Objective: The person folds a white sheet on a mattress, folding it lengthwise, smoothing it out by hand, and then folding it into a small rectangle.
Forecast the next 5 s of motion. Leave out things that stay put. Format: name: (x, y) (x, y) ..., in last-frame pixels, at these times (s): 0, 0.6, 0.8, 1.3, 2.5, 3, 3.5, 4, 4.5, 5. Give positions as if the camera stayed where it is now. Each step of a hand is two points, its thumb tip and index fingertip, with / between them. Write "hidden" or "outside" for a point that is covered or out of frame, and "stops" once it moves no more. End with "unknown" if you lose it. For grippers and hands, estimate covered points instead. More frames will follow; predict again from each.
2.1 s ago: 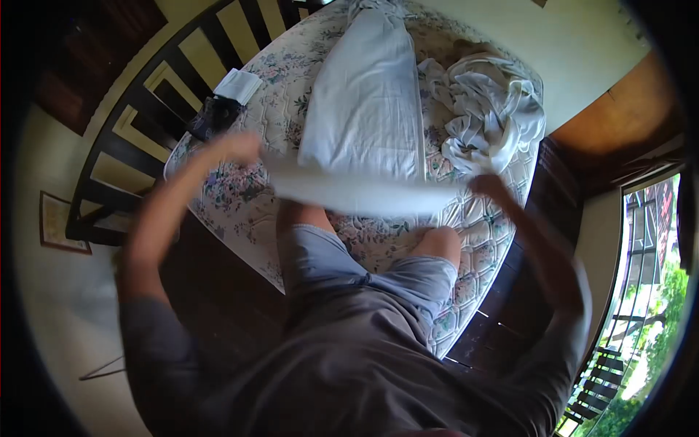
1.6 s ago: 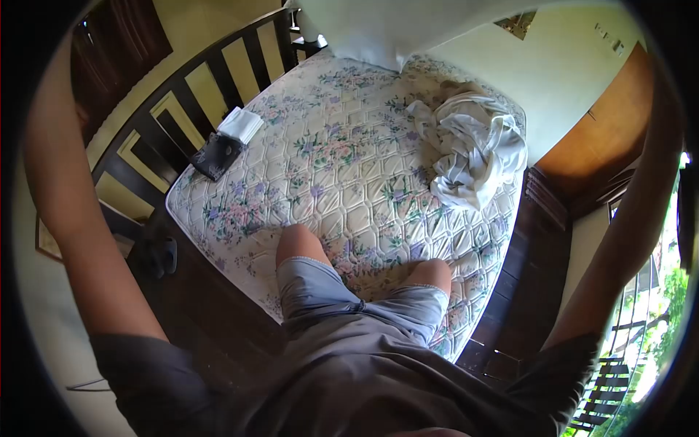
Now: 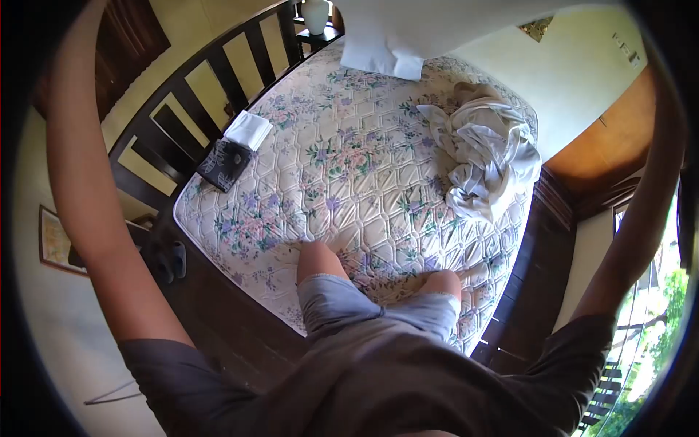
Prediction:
white sheet: (410, 27) (372, 196) (363, 209) (361, 235) (351, 224) (355, 212) (335, 200) (302, 202) (310, 202) (320, 214)

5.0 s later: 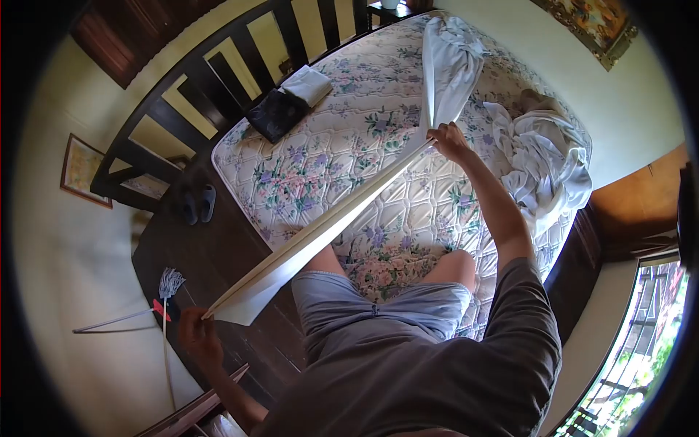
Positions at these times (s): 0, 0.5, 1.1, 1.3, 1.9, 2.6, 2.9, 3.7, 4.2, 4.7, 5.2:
white sheet: (382, 180) (389, 217) (434, 196) (433, 200) (413, 202) (405, 197) (404, 190) (383, 170) (375, 167) (381, 152) (366, 157)
left hand: (210, 315)/(206, 315) (133, 312)/(126, 306) (389, 281)/(385, 275) (395, 297)/(394, 286) (350, 320)/(346, 314) (344, 331)/(341, 324) (340, 334)/(339, 329) (318, 338)/(315, 334) (308, 331)/(303, 326) (273, 303)/(264, 301) (172, 271)/(173, 260)
right hand: (435, 145)/(431, 138) (421, 196)/(424, 191) (405, 295)/(403, 288) (408, 291)/(406, 284) (403, 256)/(399, 249) (436, 204)/(427, 200) (438, 181)/(434, 181) (390, 147)/(389, 145) (380, 145)/(366, 142) (401, 134)/(395, 131) (441, 130)/(436, 121)

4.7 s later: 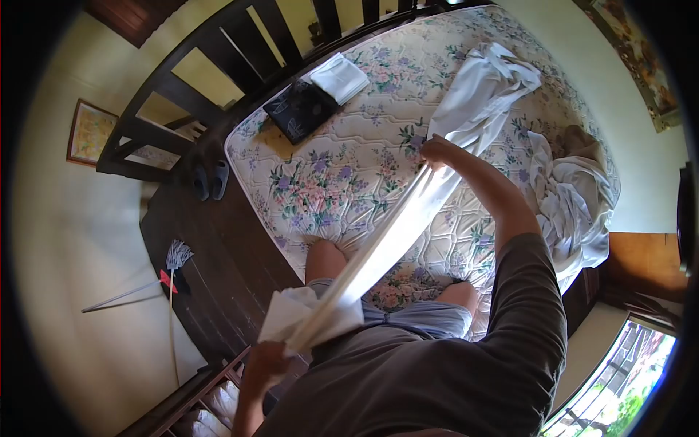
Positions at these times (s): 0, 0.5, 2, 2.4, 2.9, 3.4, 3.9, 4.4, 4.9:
white sheet: (415, 208) (399, 241) (293, 434) (274, 393) (307, 346) (365, 389) (461, 307) (447, 323) (430, 293)
left hand: (292, 358)/(284, 355) (195, 328)/(194, 316) unknown
right hand: (438, 168)/(432, 162) (485, 198)/(483, 186) (438, 289)/(439, 275) (455, 255)/(451, 239) (504, 260)/(502, 249) (432, 339)/(427, 338) (419, 365)/(414, 364) (432, 324)/(444, 318) (463, 272)/(463, 269)

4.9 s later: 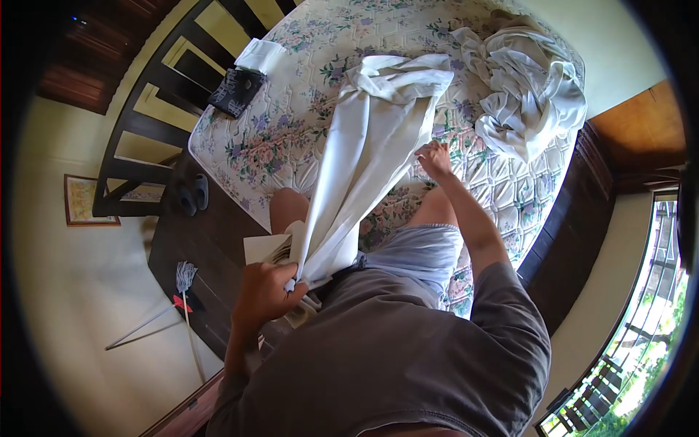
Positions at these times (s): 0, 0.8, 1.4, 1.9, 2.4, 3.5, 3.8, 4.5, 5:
white sheet: (360, 164) (332, 177) (318, 190) (215, 117) (89, 102) (151, 273) (248, 273) (420, 48) (421, 65)
left hand: (305, 283)/(291, 282) (294, 303)/(282, 300) (273, 290)/(267, 286) (90, 228)/(82, 212) unknown
right hand: (420, 159)/(417, 156) (386, 115)/(383, 112) (329, 137)/(324, 138) (347, 65)/(345, 59) (290, 18)/(300, 16) (398, 244)/(391, 221) (480, 260)/(463, 246) (455, 93)/(460, 98) (451, 118)/(470, 112)

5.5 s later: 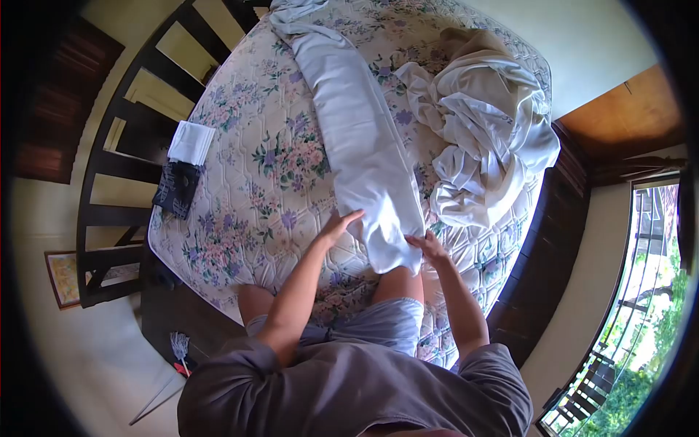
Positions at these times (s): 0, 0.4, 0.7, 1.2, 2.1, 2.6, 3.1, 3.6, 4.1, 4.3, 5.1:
white sheet: (360, 147) (353, 165) (358, 185) (370, 192) (376, 205) (379, 210) (381, 209) (391, 216) (374, 207) (373, 211) (388, 237)
left hand: (361, 212)/(359, 204) (348, 234)/(346, 233) (348, 261)/(338, 250) (389, 270)/(383, 255) (344, 247)/(338, 238) (369, 270)/(372, 266) (376, 262)/(372, 263) (364, 268)/(358, 269) (339, 271)/(334, 269) (332, 271)/(326, 270) (363, 274)/(357, 272)
right hand: (408, 240)/(406, 234) (407, 243)/(413, 241) (388, 266)/(396, 258) (389, 271)/(390, 271) (427, 249)/(422, 251) (401, 267)/(402, 272) (384, 283)/(382, 283) (371, 292)/(372, 292) (356, 251)/(375, 217) (370, 248)/(380, 232) (363, 299)/(371, 285)

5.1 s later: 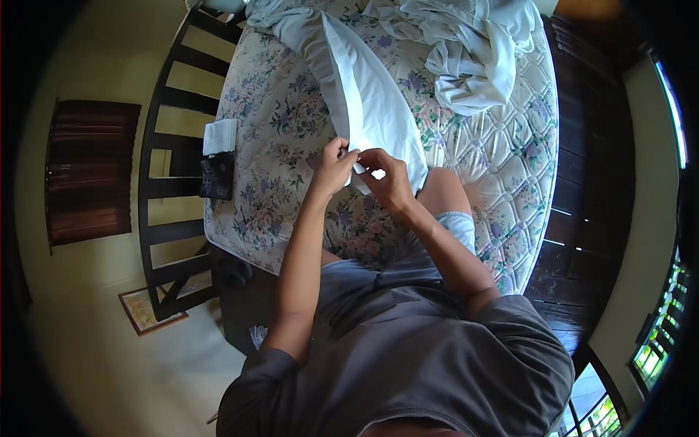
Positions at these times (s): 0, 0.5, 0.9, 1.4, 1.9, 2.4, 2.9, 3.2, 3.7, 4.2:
white sheet: (360, 104) (371, 109) (371, 107) (351, 126) (346, 117) (348, 117) (349, 114) (344, 115) (377, 120) (374, 109)
left hand: (357, 152)/(352, 155) (360, 167)/(359, 162) (381, 161)/(378, 151) (292, 184)/(292, 169) (264, 172)/(271, 159) (292, 162)/(301, 149) (284, 165)/(294, 154) (266, 167)/(276, 156) (355, 172)/(361, 164) (435, 173)/(428, 150)
right hand: (359, 174)/(361, 155) (365, 191)/(365, 182) (385, 183)/(383, 155) (405, 180)/(403, 176) (440, 162)/(445, 156) (352, 184)/(362, 165) (405, 161)/(405, 152) (443, 170)/(441, 165) (461, 181)/(452, 170) (443, 171)/(437, 170)

